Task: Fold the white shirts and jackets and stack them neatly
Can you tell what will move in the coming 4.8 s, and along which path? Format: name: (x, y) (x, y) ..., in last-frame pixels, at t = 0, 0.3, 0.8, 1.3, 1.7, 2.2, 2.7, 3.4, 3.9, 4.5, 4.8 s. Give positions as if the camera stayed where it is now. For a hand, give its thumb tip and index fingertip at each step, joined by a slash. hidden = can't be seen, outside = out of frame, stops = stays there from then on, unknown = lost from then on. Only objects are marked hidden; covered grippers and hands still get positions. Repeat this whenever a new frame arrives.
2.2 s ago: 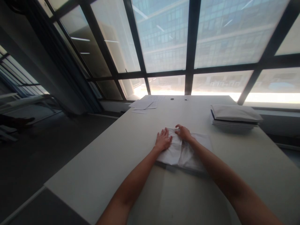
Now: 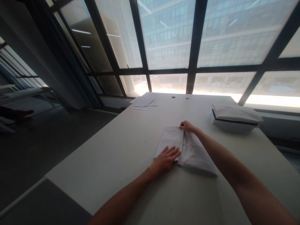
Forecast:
white shirt: (185, 150) (185, 150) (184, 149) (183, 148) (185, 148) (187, 148) (185, 146) (177, 146) (170, 145) (172, 145) (174, 146)
left hand: (177, 162)/(182, 154) (180, 166)/(182, 153) (182, 170)/(182, 152) (185, 177)/(182, 154) (186, 163)/(185, 149) (194, 144)/(192, 136) (192, 143)/(189, 134) (180, 130)/(184, 132) (168, 133)/(169, 138) (170, 142)/(171, 135) (173, 146)/(172, 136)
right hand: (180, 128)/(180, 129) (180, 128)/(180, 128) (162, 138)/(160, 132) (164, 127)/(164, 122) (199, 126)/(198, 123) (210, 143)/(211, 143) (207, 144)/(204, 141) (179, 131)/(181, 122) (171, 133)/(168, 129) (174, 136)/(175, 129) (175, 131)/(178, 126)

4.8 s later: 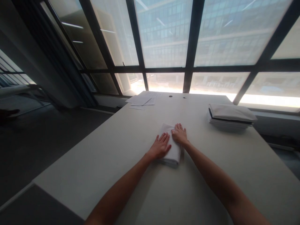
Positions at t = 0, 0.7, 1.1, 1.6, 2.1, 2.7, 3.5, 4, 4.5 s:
white shirt: (172, 145) (174, 143) (175, 144) (177, 144) (177, 145) (180, 146) (178, 145) stops
right hand: (173, 130)/(176, 125) (177, 136)/(178, 130) (174, 144)/(178, 134) (183, 135)/(179, 131) (180, 137)/(184, 131) (198, 137)/(198, 133) (196, 158)/(193, 154) (195, 160)/(193, 161) (184, 138)/(181, 132)

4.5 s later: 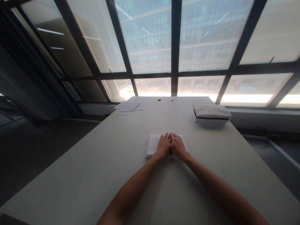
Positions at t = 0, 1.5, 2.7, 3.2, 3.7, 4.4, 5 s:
white shirt: (166, 146) (168, 146) (205, 114) (212, 105) stops
left hand: (174, 144)/(175, 135) (151, 148)/(150, 148) (187, 117)/(183, 115) (199, 106)/(196, 104) unknown
right hand: (172, 139)/(170, 134) (184, 144)/(185, 145) (223, 118)/(219, 114) (225, 107)/(225, 104) (233, 113)/(232, 110) (188, 135)/(190, 131) (188, 137)/(189, 132)

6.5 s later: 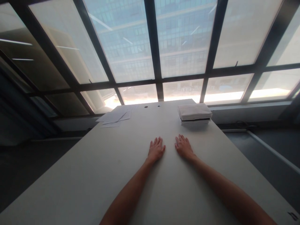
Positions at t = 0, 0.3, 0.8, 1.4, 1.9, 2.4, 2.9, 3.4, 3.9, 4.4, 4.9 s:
white shirt: (194, 110) (194, 110) (194, 110) (194, 110) (194, 110) (190, 114) (159, 128) (133, 137) (136, 137) (135, 137) (106, 140)
off-white garment: (195, 116) (195, 116) (195, 116) (195, 116) (196, 115) (191, 120) (160, 139) (130, 149) (132, 149) (129, 145) (129, 145)
dark navy garment: (195, 120) (195, 120) (195, 120) (195, 120) (195, 119) (190, 125) (162, 141) (137, 151) (142, 151) stops
white garment: (195, 122) (195, 122) (195, 122) (195, 122) (195, 123) (190, 128) (163, 145) (138, 155) (143, 155) stops
folded white garment: (195, 125) (195, 125) (195, 125) (195, 125) (195, 126) (190, 132) (163, 150) (139, 158) (144, 158) stops
left hand: (164, 146)/(162, 139) (165, 142)/(160, 136) (173, 134)/(169, 128) (183, 127)/(181, 120) (184, 126)/(181, 119) (179, 131)/(176, 125) (150, 150)/(149, 143) (124, 160)/(125, 153) (115, 158)/(120, 152) (129, 145)/(132, 139) (78, 138)/(77, 141)
right hand: (176, 144)/(176, 137) (184, 142)/(184, 136) (206, 131)/(209, 127) (209, 121)/(212, 117) unknown

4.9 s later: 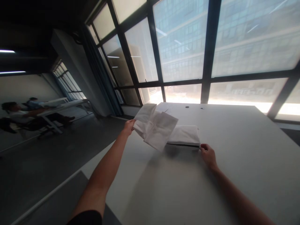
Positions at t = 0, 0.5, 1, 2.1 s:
white shirt: (155, 126) (146, 140) hidden (134, 136)
left hand: (139, 119)/(138, 122) (144, 145)/(142, 139) unknown

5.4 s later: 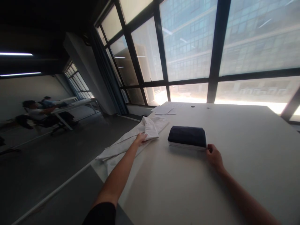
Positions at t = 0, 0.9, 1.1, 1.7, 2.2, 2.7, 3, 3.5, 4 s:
off-white garment: (136, 137) (118, 153) stops
dark navy garment: (187, 136) (187, 128) (164, 121) (147, 133) (143, 135) stops
white garment: (187, 148) (187, 148) (187, 148) (187, 148) (187, 148) (187, 148) (192, 137) (194, 137) (137, 140)
folded white garment: (187, 152) (187, 152) (187, 152) (187, 152) (187, 152) (187, 152) (187, 152) (187, 152) (187, 145)
left hand: (147, 132)/(145, 130) (168, 115)/(168, 116) (145, 113)/(144, 114) (136, 135)/(134, 134) (117, 138)/(113, 133) (164, 124)/(163, 122) (183, 141)/(184, 132) (176, 126)/(177, 129) (119, 113)/(120, 113)

